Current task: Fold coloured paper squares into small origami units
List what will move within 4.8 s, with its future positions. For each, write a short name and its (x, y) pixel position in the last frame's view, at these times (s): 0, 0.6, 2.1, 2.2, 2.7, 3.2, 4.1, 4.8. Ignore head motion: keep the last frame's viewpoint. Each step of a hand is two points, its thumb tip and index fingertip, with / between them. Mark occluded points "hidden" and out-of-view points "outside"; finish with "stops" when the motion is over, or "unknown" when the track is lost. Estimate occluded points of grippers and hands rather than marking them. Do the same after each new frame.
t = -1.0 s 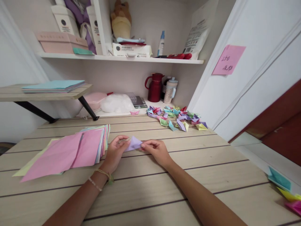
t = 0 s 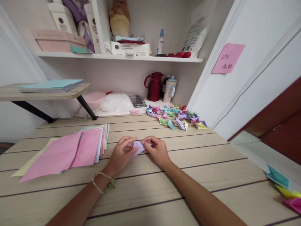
purple origami paper: (139, 147) (137, 143) (135, 152) (136, 150) (138, 146) stops
left hand: (137, 149)/(137, 140) (134, 145)/(131, 144) (134, 145)/(134, 139) (134, 145)/(134, 141) (134, 145)/(135, 146) (136, 149)/(134, 140) (137, 149)/(139, 143) (136, 148)/(134, 143)
right hand: (143, 143)/(142, 143) (143, 144)/(139, 140) (138, 157)/(134, 153) (139, 153)/(136, 150) (143, 143)/(141, 144) (139, 151)/(138, 141) (142, 150)/(137, 143) (140, 148)/(140, 140)

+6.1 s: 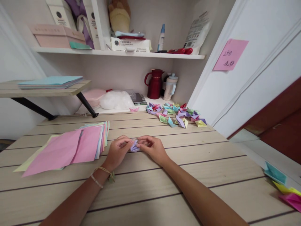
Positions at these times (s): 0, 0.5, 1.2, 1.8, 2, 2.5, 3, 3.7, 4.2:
purple origami paper: (135, 146) (130, 149) (132, 142) (134, 143) (133, 140) (161, 120) (162, 124) stops
pink paper square: (55, 152) (55, 152) (55, 152) (55, 152) (55, 152) (55, 152) (55, 152) (61, 148) (141, 120)
left hand: (133, 142)/(135, 145) (133, 141)/(133, 144) (134, 142)/(133, 141) (136, 145)/(134, 142) (135, 144)/(132, 138) (134, 144)/(129, 133) (136, 149)/(139, 146) (135, 146)/(137, 143) (131, 138)/(123, 133)
right hand: (138, 147)/(138, 141) (134, 151)/(133, 149) (134, 149)/(137, 136) (138, 145)/(138, 143) (141, 145)/(140, 138) (164, 127)/(167, 120) (141, 139)/(141, 127) (80, 145)/(82, 144) (152, 133)/(154, 132)

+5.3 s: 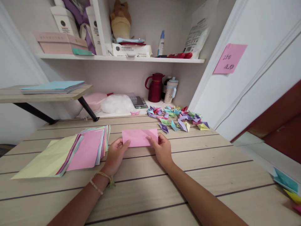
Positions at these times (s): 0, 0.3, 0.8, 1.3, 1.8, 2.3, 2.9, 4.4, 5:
pink paper square: (140, 137) (138, 134) (128, 138) (133, 138) (134, 137) (133, 135) (137, 139) (136, 149) (138, 147)
left hand: (130, 143)/(129, 143) (129, 140)/(123, 137) (127, 141)/(129, 138) (136, 147)/(132, 137) (134, 143)/(136, 147) (136, 148)/(132, 135) (134, 143)/(131, 137) (133, 144)/(130, 137) (132, 144)/(130, 141)
right hand: (149, 138)/(151, 139) (151, 138)/(159, 128) (137, 158)/(137, 137) (144, 142)/(143, 138) (141, 145)/(140, 143) (141, 146)/(139, 144) (142, 144)/(141, 145) (143, 151)/(138, 144) (146, 142)/(144, 138)

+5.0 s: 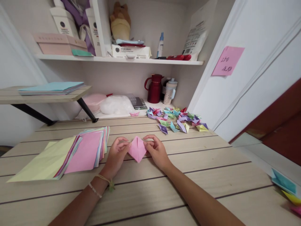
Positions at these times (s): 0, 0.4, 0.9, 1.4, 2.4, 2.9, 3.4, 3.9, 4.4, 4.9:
left hand: (132, 145)/(130, 142) (139, 154)/(136, 144) (134, 147)/(132, 146) (135, 146)/(137, 147) (136, 148)/(136, 147) (135, 147)/(134, 140) (135, 149)/(135, 149) (135, 147)/(134, 142) (135, 148)/(138, 147) (132, 146)/(130, 141)
right hand: (146, 144)/(143, 139) (147, 143)/(144, 140) (140, 148)/(137, 146) (141, 147)/(138, 150) (141, 151)/(137, 144) (145, 152)/(137, 146) (141, 148)/(141, 147) (140, 149)/(139, 144) stops

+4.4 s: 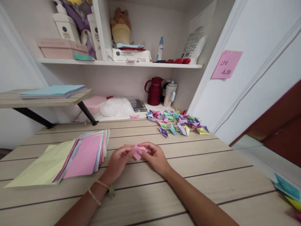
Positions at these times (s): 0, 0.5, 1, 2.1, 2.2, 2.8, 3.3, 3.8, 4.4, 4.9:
pink paper square: (138, 151) (136, 153) (138, 150) (140, 153) (140, 152) (137, 156) (136, 154) (135, 152) (133, 146) hidden
left hand: (135, 152)/(139, 151) (132, 150)/(130, 145) (137, 154)/(136, 145) (135, 151)/(135, 147) (137, 153)/(137, 149) (135, 153)/(139, 154) (133, 150)/(134, 147) (135, 152)/(132, 152) (132, 149)/(129, 143) (137, 155)/(136, 150)
right hand: (140, 153)/(139, 147) (139, 154)/(139, 148) (140, 154)/(138, 145) (143, 154)/(140, 150) (144, 152)/(140, 150) (141, 152)/(138, 148) (141, 153)/(139, 154) (136, 158)/(137, 151) (143, 151)/(142, 150) (158, 140)/(167, 127)

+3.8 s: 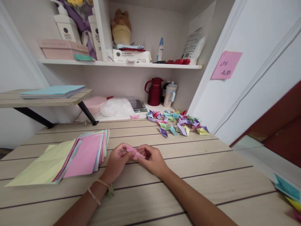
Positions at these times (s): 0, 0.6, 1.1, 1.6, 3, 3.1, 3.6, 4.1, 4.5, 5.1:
pink paper square: (135, 152) (133, 146) hidden hidden hidden hidden hidden hidden hidden hidden
pale yellow paper square: (45, 163) (45, 163) (45, 163) (45, 163) (140, 141) (137, 143) (137, 146) (142, 149) (145, 149) (138, 146)
left hand: (135, 152)/(132, 152) (131, 148)/(129, 143) (137, 154)/(135, 150) (137, 161)/(140, 161) (139, 157)/(129, 137) (139, 158)/(129, 138) (140, 160)/(138, 144) (138, 155)/(119, 134) (136, 156)/(136, 150) (129, 147)/(123, 143)
right hand: (136, 158)/(137, 150) (143, 151)/(141, 150) (158, 140)/(167, 127) (89, 165)/(88, 158) (157, 146)/(156, 147) (156, 147)/(155, 148) (143, 165)/(143, 162) (157, 154)/(151, 152) (154, 154)/(152, 149) (154, 148)/(158, 133)

